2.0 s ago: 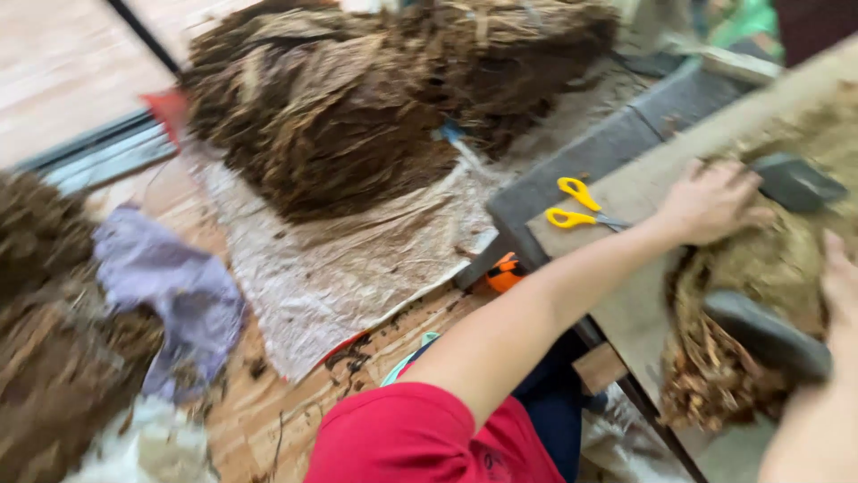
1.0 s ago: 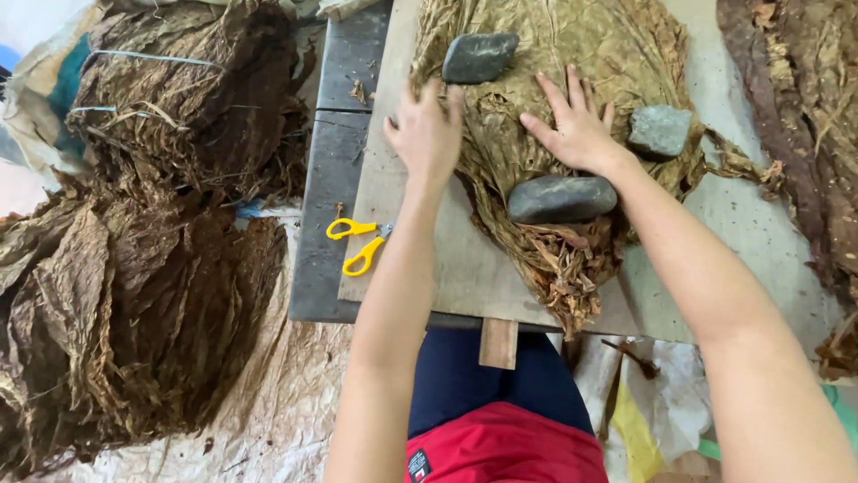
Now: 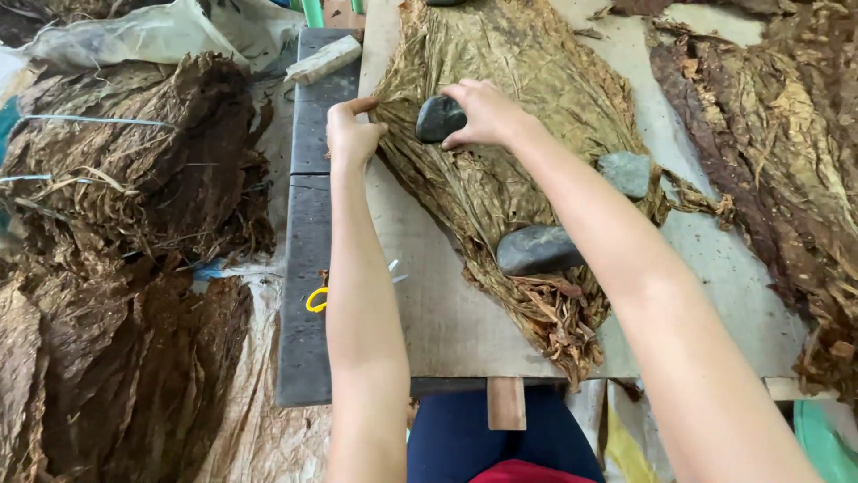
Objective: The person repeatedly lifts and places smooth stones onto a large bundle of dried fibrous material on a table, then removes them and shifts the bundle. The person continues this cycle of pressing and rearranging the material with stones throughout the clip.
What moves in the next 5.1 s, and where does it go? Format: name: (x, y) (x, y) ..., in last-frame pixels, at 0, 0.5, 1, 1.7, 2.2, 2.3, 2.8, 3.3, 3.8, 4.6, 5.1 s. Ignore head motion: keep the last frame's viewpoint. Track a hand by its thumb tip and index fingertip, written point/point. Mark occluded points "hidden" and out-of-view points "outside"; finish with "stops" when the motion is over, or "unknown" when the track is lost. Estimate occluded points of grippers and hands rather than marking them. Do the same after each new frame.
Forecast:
dark angular stone: (442, 118) (411, 125) stops
dark brown tobacco leaf: hidden hidden hidden (797, 129) (505, 198) (521, 200) (550, 94) (565, 87) (559, 112) (527, 118) (500, 108)
left hand: (384, 130)/(376, 99) (383, 150)/(377, 97) (342, 125)/(331, 96) (569, 185)/(580, 156) (519, 140)/(524, 143) (542, 150)/(551, 135) (567, 68)/(560, 52) (579, 84)/(551, 74) (552, 86)/(539, 89) (505, 57)/(511, 69) outside
right hand: (443, 150)/(439, 93) (409, 149)/(410, 103) (540, 161)/(540, 121) (799, 151)/(791, 111) (602, 206)/(581, 212) (610, 142)/(565, 154) (579, 56)/(587, 45) (608, 57)/(591, 51) (574, 107)/(573, 94) (568, 73)/(517, 91) (596, 114)/(586, 103)

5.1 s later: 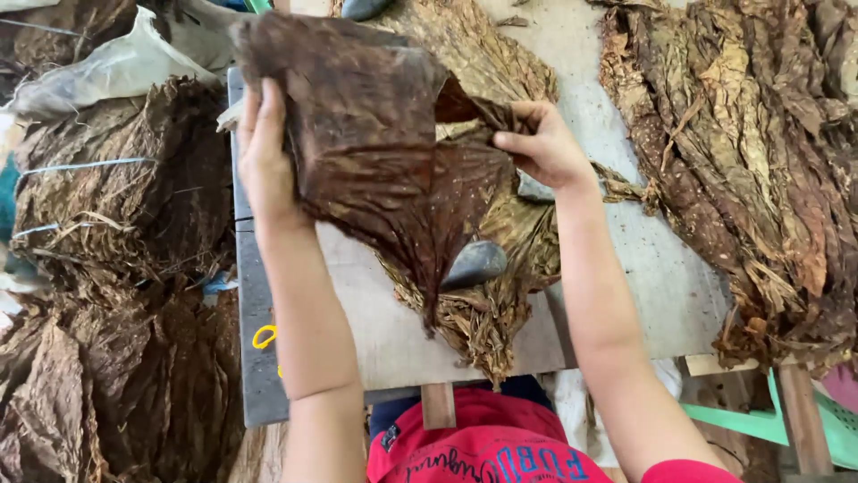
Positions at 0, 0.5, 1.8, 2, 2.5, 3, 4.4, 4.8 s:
large dark oblong stone: (472, 264) (472, 264) (472, 264) (472, 264) (472, 264) (454, 260) (468, 264) (467, 264)
dark brown tobacco leaf: (389, 154) (440, 85) (472, 157) (476, 154) (463, 146) (440, 141) (460, 149) (456, 156)
left hand: (279, 86)/(273, 67) (457, 18)/outside (439, 206)/(449, 191) (429, 189)/(440, 177) (460, 196)/(414, 150) (444, 204)/(399, 150) (420, 242)/(418, 220) (438, 113)/(427, 78)
right hand: (488, 141)/(481, 128) (428, 136)/(437, 121) (505, 193)/(514, 155) (516, 184)/(522, 161) (497, 217)/(509, 181) (440, 287)/(461, 247) (473, 252)/(476, 217) (471, 97)/(464, 80)

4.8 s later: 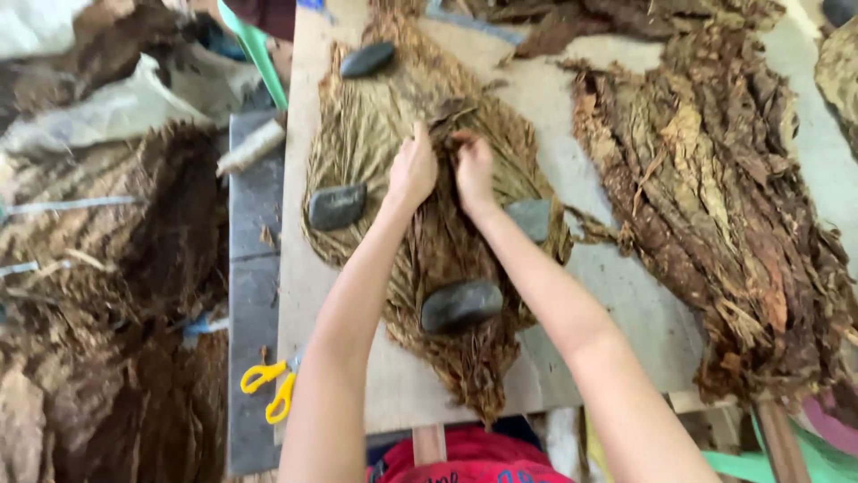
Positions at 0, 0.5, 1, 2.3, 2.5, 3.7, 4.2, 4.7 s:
dark angular stone: (337, 207) hidden hidden (348, 208) (344, 209) (350, 173) stops
light gray rough stone: (528, 220) (528, 220) (528, 220) (528, 220) (528, 220) (528, 220) (552, 234) (534, 253)
dark brown tobacco leaf: (449, 201) (436, 186) (440, 176) (438, 221) (442, 213) (432, 204) (439, 203) (432, 200)
left hand: (432, 162)/(421, 130) (357, 191)/(406, 187) (375, 175)/(371, 116) (359, 234)/(344, 195) (355, 229)/(337, 208) (354, 189)/(350, 179) (542, 248)/(560, 213) (520, 289)/(527, 223)
right hand: (462, 148)/(456, 132) (403, 147)/(421, 155) (463, 124)/(469, 93) (380, 222)/(370, 185) (380, 224)/(368, 186) (421, 158)/(434, 109) (483, 132)/(496, 130) (512, 164)/(507, 162)

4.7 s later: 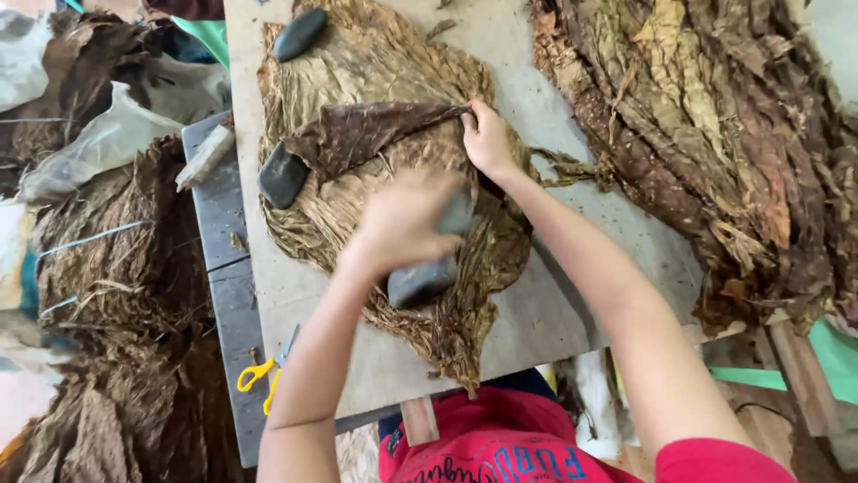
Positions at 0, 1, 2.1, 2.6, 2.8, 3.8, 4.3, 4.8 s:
light gray rough stone: (453, 212) (477, 170) stops
dark smooth oval stone: (300, 34) (300, 34) (300, 34) (311, 19) (318, 16) (311, 56) stops
dark brown tobacco leaf: (389, 168) (378, 177) (369, 139) (381, 148) (386, 142) (378, 159) stops
left hand: (469, 246)/(464, 177) (479, 206)/(493, 153) (324, 36)/(322, 51) (317, 19)/(290, 19) (328, 33)/(308, 11) (380, 107)/(375, 71) (307, 116)/(299, 84) (289, 143)/(293, 130)
right hand: (463, 113)/(458, 111) (476, 133)/(486, 130) (385, 26)/(392, 32) (396, 42)/(408, 50) (399, 44)/(410, 54) (376, 98)/(379, 69) (588, 131)/(613, 114) (539, 181)/(543, 173)

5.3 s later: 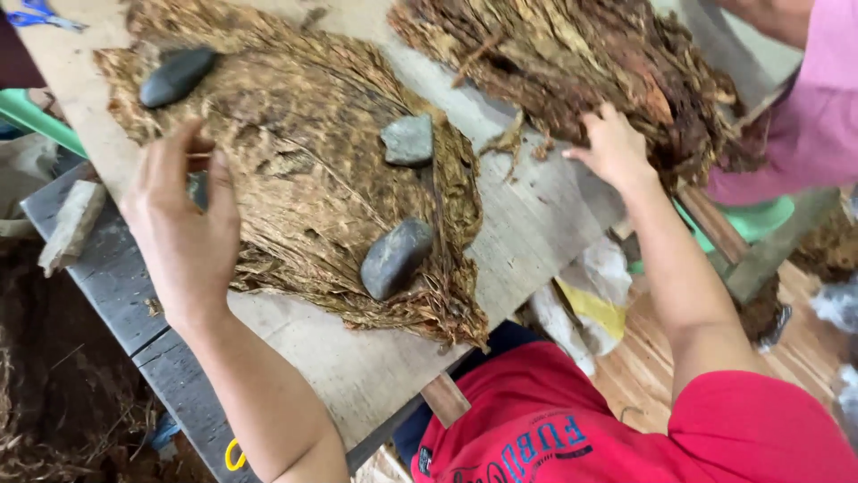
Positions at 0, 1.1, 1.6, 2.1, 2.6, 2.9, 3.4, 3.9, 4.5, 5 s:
tan tobacco leaf: hidden (531, 24) (348, 83) (300, 184) (290, 167) (292, 182) (295, 154) (205, 192) (243, 124) (272, 153)
left hand: (217, 150)/(199, 122) (193, 167)/(178, 141) (204, 158)/(187, 145) (284, 176)/(231, 127) (224, 133)/(214, 128) (232, 135)/(215, 126) (161, 170)/(112, 153) (161, 176)/(17, 145) (264, 145)/(240, 139) (287, 182)/(237, 130)
right hand: (563, 158)/(583, 121) outside (383, 115)/(363, 106) (355, 150)/(331, 122) (289, 184)/(261, 141) (304, 178)/(279, 134) (323, 73)/(315, 65) (299, 247)/(276, 206) (275, 126)/(285, 143) (285, 122)/(281, 115)

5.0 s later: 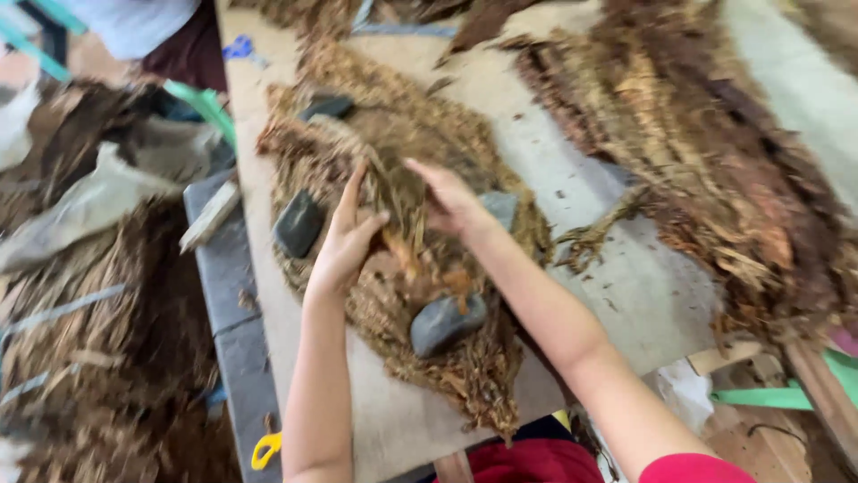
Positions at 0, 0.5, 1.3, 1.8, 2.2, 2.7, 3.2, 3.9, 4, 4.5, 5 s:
large dark oblong stone: (448, 323) (448, 323) (448, 323) (448, 323) (448, 323) (448, 323) (445, 317) (471, 236) (459, 252) (445, 290) (446, 305)
tan tobacco leaf: (382, 188) (332, 92) (393, 184) (407, 196) (404, 190) (419, 208) (402, 209) (427, 215) (422, 218) (423, 222) (411, 204)
left hand: (387, 217)/(361, 166) (331, 208)/(342, 185) (385, 224)/(367, 176) (389, 229)/(387, 203) (404, 235)/(396, 195) (415, 239)/(393, 218) (402, 247)/(332, 211) (448, 270)/(423, 242) (443, 282)/(427, 252) (422, 291)/(405, 267) (412, 339)/(405, 292)
right hand: (400, 164)/(398, 157) (329, 81)/(322, 26) (408, 194)/(403, 167) (447, 218)/(415, 209) (425, 220)/(418, 183) (473, 228)/(456, 197) (451, 346)/(452, 296) (486, 251)/(466, 213) (471, 279)/(458, 227) (461, 322)/(443, 262) (461, 330)/(441, 279)

